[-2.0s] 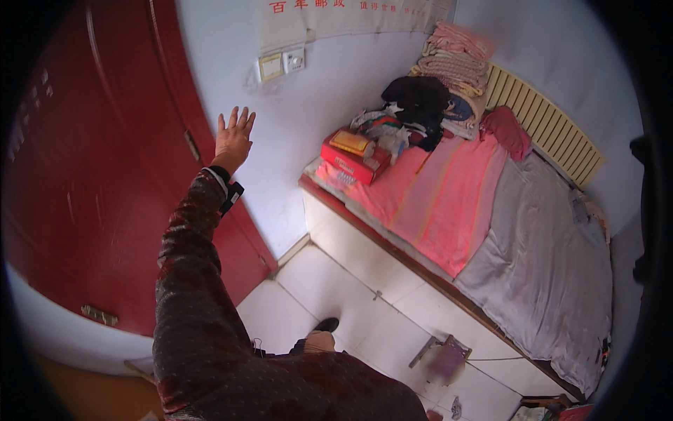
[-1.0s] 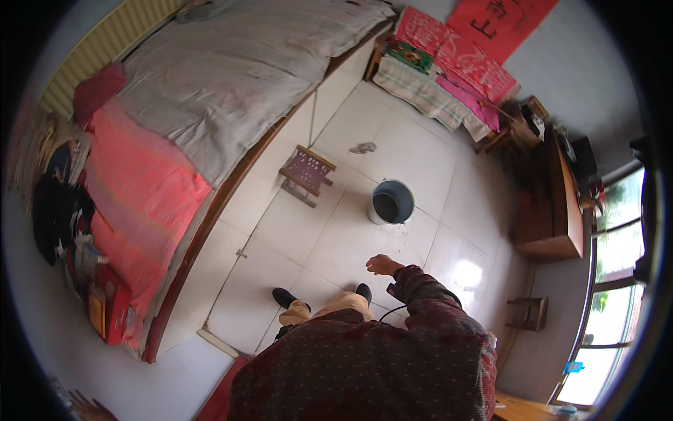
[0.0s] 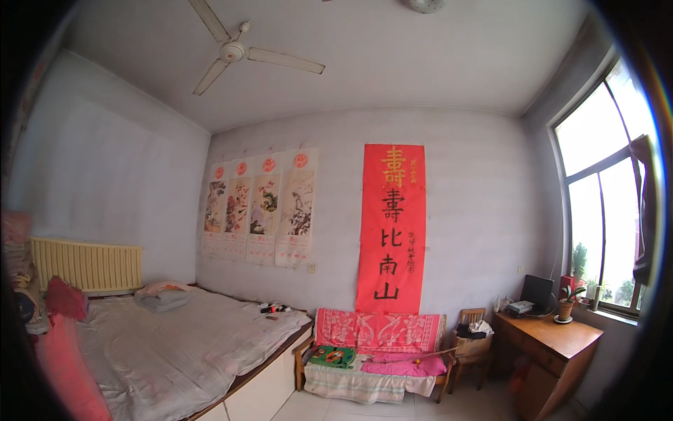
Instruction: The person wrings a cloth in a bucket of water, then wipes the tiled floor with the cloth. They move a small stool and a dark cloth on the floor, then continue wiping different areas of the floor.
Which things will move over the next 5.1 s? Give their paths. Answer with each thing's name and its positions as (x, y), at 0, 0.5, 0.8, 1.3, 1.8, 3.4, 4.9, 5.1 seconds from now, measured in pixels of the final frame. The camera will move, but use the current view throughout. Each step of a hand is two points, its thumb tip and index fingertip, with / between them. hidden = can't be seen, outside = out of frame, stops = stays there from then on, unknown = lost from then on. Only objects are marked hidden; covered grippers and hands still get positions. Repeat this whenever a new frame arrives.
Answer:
right hand: outside outside outside outside (422, 400)/(420, 403) outside outside outside

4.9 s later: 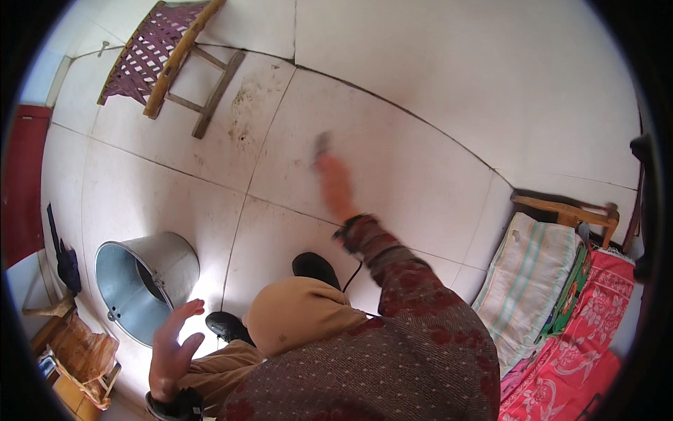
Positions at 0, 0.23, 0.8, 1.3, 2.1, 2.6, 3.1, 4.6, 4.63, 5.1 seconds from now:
small grey cleaning cloth: (323, 151) (258, 211) (321, 112) (380, 147) (262, 135) hidden hidden (295, 73) (287, 72) (227, 99)
small wooden folding stool with purple woven seat: (168, 63) (168, 63) (168, 63) (168, 63) (168, 63) (144, 74) (97, 92) stops
left hand: (201, 340)/(197, 308) (208, 319)/(201, 287) (206, 314)/(200, 284) (201, 312)/(194, 281) (195, 333)/(174, 300) (192, 348)/(168, 321) (190, 346)/(168, 320) (196, 350)/(181, 315) stops
right hand: (331, 179)/(326, 168) (278, 207)/(264, 201) (327, 136)/(322, 127) (387, 152)/(382, 145) (232, 101)/(241, 76) (172, 58)/(208, 40) (182, 111)/(178, 88) (299, 85)/(300, 72) (292, 81)/(292, 70) (243, 107)/(232, 103)

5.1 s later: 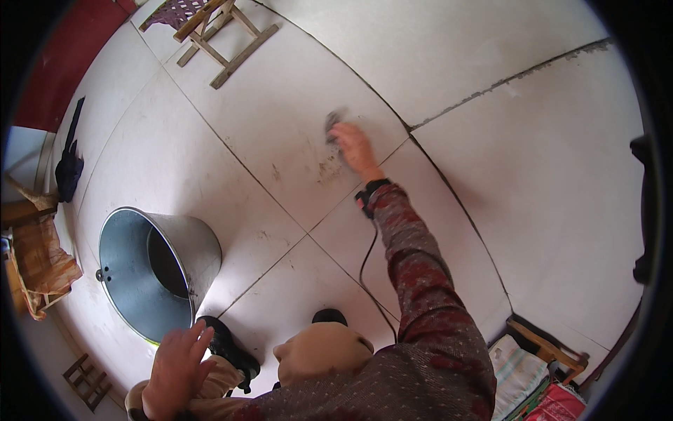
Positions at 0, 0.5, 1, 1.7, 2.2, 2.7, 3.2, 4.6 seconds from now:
small grey cleaning cloth: (334, 127) (378, 193) (276, 219) (235, 231) (250, 212) (139, 284) hidden hidden
left hand: (211, 370)/(210, 335) (220, 373)/(224, 341) (220, 373)/(222, 340) (207, 379)/(200, 348) (102, 353)/(80, 321) (124, 275)/(98, 258) (129, 275)/(107, 256) (129, 276)/(106, 258)
right hand: (342, 142)/(334, 134) (382, 191)/(380, 178) (285, 206)/(276, 200) (250, 228)/(242, 224) (257, 183)/(241, 178) (142, 266)/(138, 265) (188, 253)/(189, 247) (199, 267)/(195, 258)

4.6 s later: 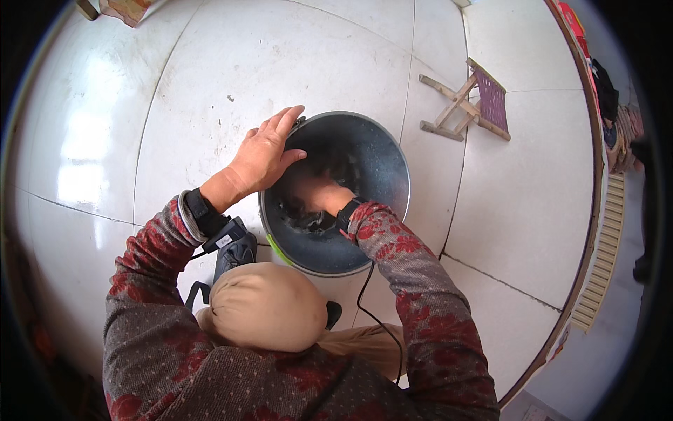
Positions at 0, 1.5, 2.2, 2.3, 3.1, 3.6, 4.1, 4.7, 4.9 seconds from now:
small grey cleaning cloth: hidden (323, 167) (317, 170) (320, 172) (317, 157) (335, 172) (502, 312) (409, 307) (409, 306)
left hand: (296, 154)/(300, 109) (364, 175)/(363, 168) (351, 171)/(345, 173) (357, 179)/(353, 170) (348, 161)/(334, 163) (400, 231)/(379, 192) (448, 234)/(455, 224) (248, 106)/(240, 74) (242, 106)/(235, 92)
right hand: (304, 201)/(298, 187) (360, 172)/(349, 163) (352, 171)/(337, 163) (353, 174)/(336, 162) (349, 164)/(329, 161) (432, 172)/(420, 172) (537, 315)/(532, 310) (426, 328)/(429, 335) (405, 304)/(403, 312)

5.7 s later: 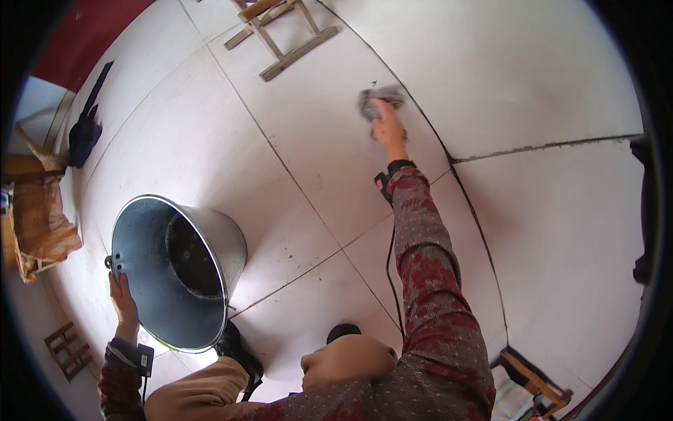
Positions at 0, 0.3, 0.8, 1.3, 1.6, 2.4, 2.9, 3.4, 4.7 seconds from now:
small grey cleaning cloth: (379, 103) (267, 194) (330, 148) (412, 141) (399, 96) (255, 171) (253, 152) (249, 135) (362, 131)
right hand: (376, 123)/(374, 105) (296, 196)/(280, 183) (342, 174)/(337, 162) (415, 153)/(420, 134) (395, 105)/(404, 88) (283, 169)/(264, 156) (282, 164)/(267, 152) (272, 141)/(260, 131) (366, 159)/(362, 146)

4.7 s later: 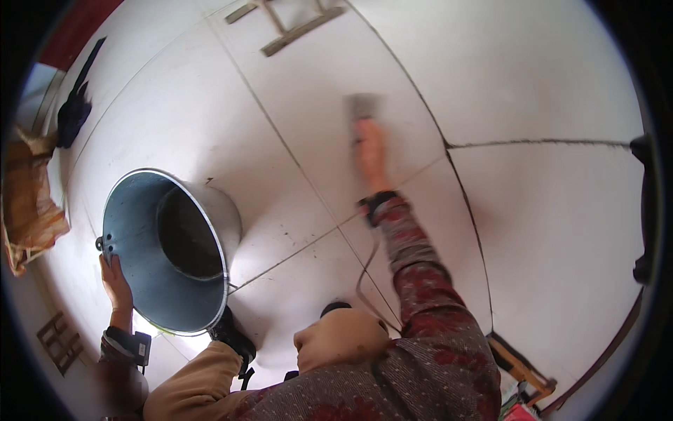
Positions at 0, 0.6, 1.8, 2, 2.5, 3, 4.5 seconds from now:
small grey cleaning cloth: (363, 113) (447, 190) (387, 270) (316, 250) (373, 286) (243, 181) (207, 272)
metal bucket: (169, 249) (164, 238) (145, 217) (144, 215) (161, 222) (163, 219) (144, 216)
left hand: (112, 257)/(112, 253) (109, 249)/(108, 245) (99, 235)/(92, 227) (99, 231)/(96, 228) (108, 239)/(107, 236) (105, 235)/(105, 242) (122, 338)/(133, 336)
right hand: (364, 140)/(360, 127) (442, 206)/(448, 189) (379, 294)/(381, 281) (323, 266)/(315, 256) (385, 306)/(370, 306) (257, 202)/(242, 204) (223, 294)/(210, 296)

